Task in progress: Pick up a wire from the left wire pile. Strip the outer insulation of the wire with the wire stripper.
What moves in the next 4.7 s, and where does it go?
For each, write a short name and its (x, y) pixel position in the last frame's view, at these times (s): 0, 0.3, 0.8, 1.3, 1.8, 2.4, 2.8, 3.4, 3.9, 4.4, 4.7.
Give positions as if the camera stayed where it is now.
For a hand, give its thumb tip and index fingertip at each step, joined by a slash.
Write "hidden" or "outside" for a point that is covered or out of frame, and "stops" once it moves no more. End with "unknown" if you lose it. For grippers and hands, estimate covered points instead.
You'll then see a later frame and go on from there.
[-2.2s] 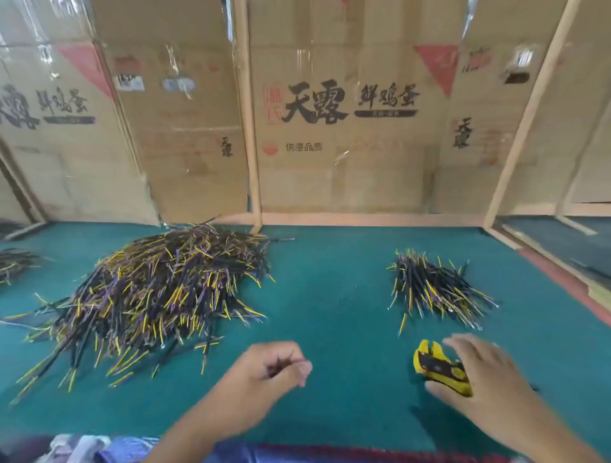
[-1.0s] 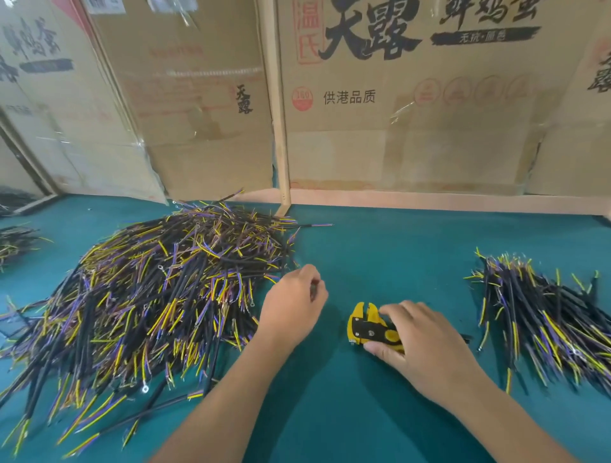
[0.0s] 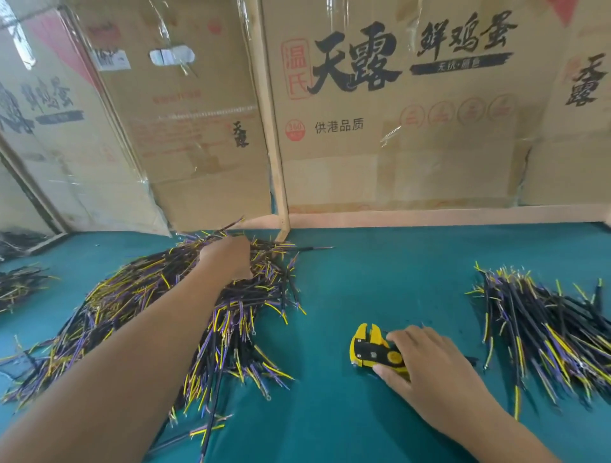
yellow and black wire stripper: (390, 356) (390, 358) (392, 358) (401, 368) stops
black wire with yellow and purple leads: hidden hidden (341, 294) (378, 319) (389, 334) (341, 311) (348, 307) (355, 320) (383, 342) stops
left hand: (252, 277)/(235, 266) (217, 230)/(201, 230) (336, 310)/(340, 303) (367, 320)/(379, 335) (385, 340)/(395, 343) (334, 294)/(352, 314) (349, 306)/(361, 314) (356, 317)/(359, 317) (380, 336)/(386, 344) (380, 341)/(385, 347) (377, 340)/(387, 347)
right hand: (372, 360)/(382, 335) (371, 363)/(382, 333) (374, 366)/(383, 331) (392, 321)/(389, 319) (409, 311)/(407, 318) (401, 322)/(403, 339) (390, 330)/(389, 338) (400, 396)/(418, 351) (394, 340)/(396, 343) (396, 346)/(398, 346) (401, 338)/(401, 341)

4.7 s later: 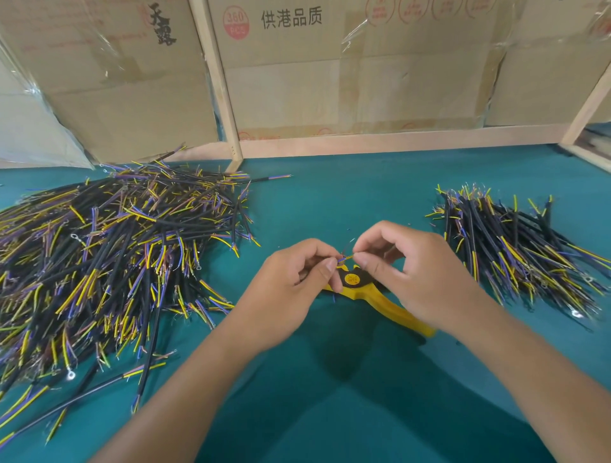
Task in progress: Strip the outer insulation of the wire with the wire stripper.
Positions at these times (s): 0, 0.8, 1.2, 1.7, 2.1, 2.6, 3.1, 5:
yellow and black wire stripper: (360, 285) (360, 285) (360, 285) (360, 285) (360, 285) (354, 282) (408, 215) hidden
black wire with yellow and purple leads: (340, 260) (343, 264) (342, 257) (341, 255) (331, 252) (309, 238) (284, 231) (295, 232)
left hand: (332, 260)/(343, 267) (338, 271)/(342, 275) (339, 259)/(339, 264) (338, 259)/(349, 254) (329, 255)/(345, 255) (305, 243)/(322, 243) (283, 236)/(299, 232) (300, 240)/(308, 230)
right hand: (358, 257)/(358, 259) (353, 262)/(359, 261) (356, 240)/(366, 255) (352, 254)/(356, 259) (356, 250)/(359, 261) (350, 314)/(377, 276) (386, 247)/(365, 243) unknown

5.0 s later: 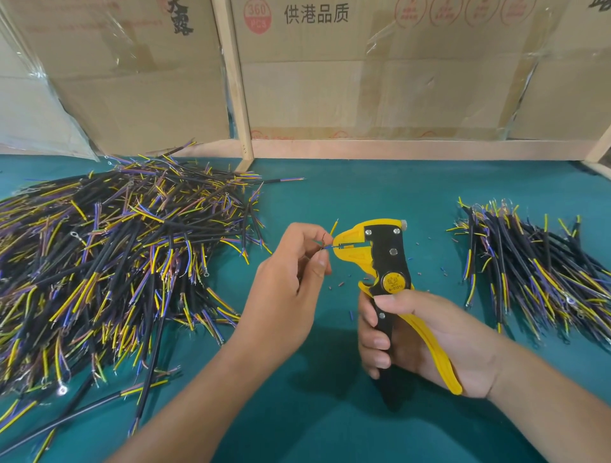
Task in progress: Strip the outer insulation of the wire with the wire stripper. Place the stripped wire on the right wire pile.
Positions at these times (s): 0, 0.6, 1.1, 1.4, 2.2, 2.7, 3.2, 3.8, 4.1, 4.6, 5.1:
yellow and black wire stripper: hidden (402, 274) (422, 257) (399, 276) (394, 283) (395, 285) (395, 285) (406, 274) (412, 267) (425, 259) (402, 269)
black wire with yellow and purple leads: (318, 244) (325, 244) (310, 239) (305, 243) (316, 248) (321, 248) (328, 252) (329, 252) (325, 249) (305, 293) (310, 298)
left hand: (323, 254)/(333, 243) (326, 255)/(336, 244) (311, 249)/(323, 237) (304, 249)/(326, 232) (318, 253)/(338, 237) (322, 255)/(341, 238) (333, 257)/(330, 220) (334, 260)/(333, 236) (326, 257)/(327, 244) (322, 250)/(324, 258) (333, 255)/(342, 268)

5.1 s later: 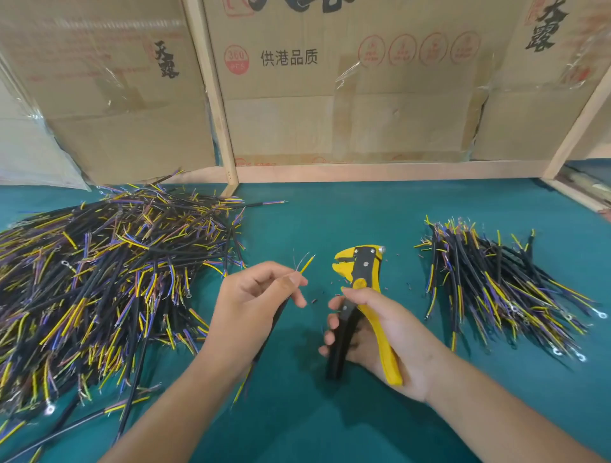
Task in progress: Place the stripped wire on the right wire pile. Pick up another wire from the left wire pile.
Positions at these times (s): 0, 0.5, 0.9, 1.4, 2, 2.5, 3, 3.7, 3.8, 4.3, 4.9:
yellow and black wire stripper: (361, 285) (384, 343) (367, 285) (349, 288) (349, 287) (350, 286) (350, 287) (350, 287) (350, 287) (361, 282) (373, 271)
black wire with yellow and purple leads: (277, 315) (453, 227) hidden hidden hidden hidden hidden hidden hidden hidden hidden
black wire with yellow and purple leads: hidden hidden hidden hidden hidden hidden hidden (165, 189) (192, 173) (314, 286) (337, 274)
left hand: (297, 276)/(306, 287) (452, 196)/(449, 213) (309, 229)/(306, 231) (177, 255)/(154, 247) (145, 235)/(138, 236) (166, 212)/(163, 234) (162, 239)/(157, 238) (145, 203)/(144, 206) (168, 204)/(170, 206) (293, 283)/(304, 278) (306, 287)/(307, 272)
right hand: (336, 294)/(326, 309) (342, 294)/(324, 295) (341, 293)/(333, 307) (323, 300)/(315, 314) (327, 302)/(313, 314) (326, 301)/(314, 314) (328, 301)/(315, 314) (328, 300)/(317, 314) (328, 301)/(316, 313) (337, 299)/(314, 276) (350, 287)/(333, 266)

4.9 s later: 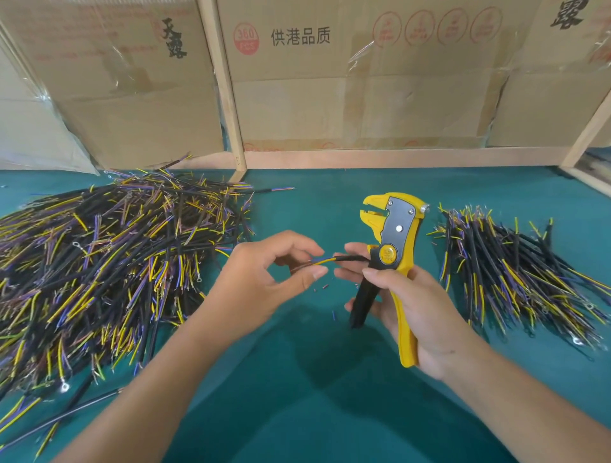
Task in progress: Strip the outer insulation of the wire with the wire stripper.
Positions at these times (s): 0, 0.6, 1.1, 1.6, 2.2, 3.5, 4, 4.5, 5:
yellow and black wire stripper: (389, 256) (370, 273) (374, 268) (362, 281) (369, 279) (386, 266) stops
black wire with yellow and purple leads: (351, 258) (320, 269) (278, 248) (280, 248) (288, 248) (305, 294) (303, 287) (311, 285) (313, 279)
left hand: (320, 270)/(321, 255) (310, 241)/(309, 251) (241, 209)/(247, 221) (241, 207)/(247, 218) (246, 211)/(250, 215) (346, 296)/(343, 282) (332, 276)/(341, 277) (324, 271)/(334, 265) (328, 287)/(334, 279)
right hand: (364, 272)/(346, 251) (349, 280)/(307, 276) (353, 278)/(320, 287) (338, 299)/(324, 310) (337, 298)/(340, 304) (348, 281)/(349, 287) (348, 287)/(348, 290) (346, 288)/(347, 290) (349, 282)/(348, 286)

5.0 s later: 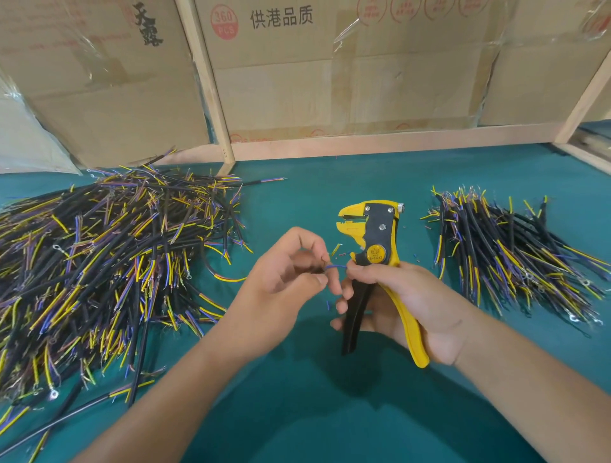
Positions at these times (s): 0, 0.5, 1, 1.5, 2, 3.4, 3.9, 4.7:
yellow and black wire stripper: (376, 255) (378, 252) (379, 252) (381, 249) (381, 249) (365, 275) (370, 269) (376, 260)
black wire with yellow and purple leads: (304, 270) (305, 278) (304, 284) (325, 275) (304, 301) (287, 237) (292, 237) (268, 236)
left hand: (319, 278)/(325, 269) (322, 272)/(332, 282) (342, 284)/(318, 276) (327, 268)/(332, 275) (328, 265)/(323, 268) (293, 231)/(292, 238) (297, 233)/(296, 239) (276, 233)/(288, 244)
right hand: (341, 271)/(341, 275) (343, 268)/(344, 278) (344, 272)/(341, 276) (347, 268)/(345, 277) (344, 265)/(346, 277) (334, 297)/(337, 313) (337, 279)/(347, 310) (357, 277)/(318, 289)

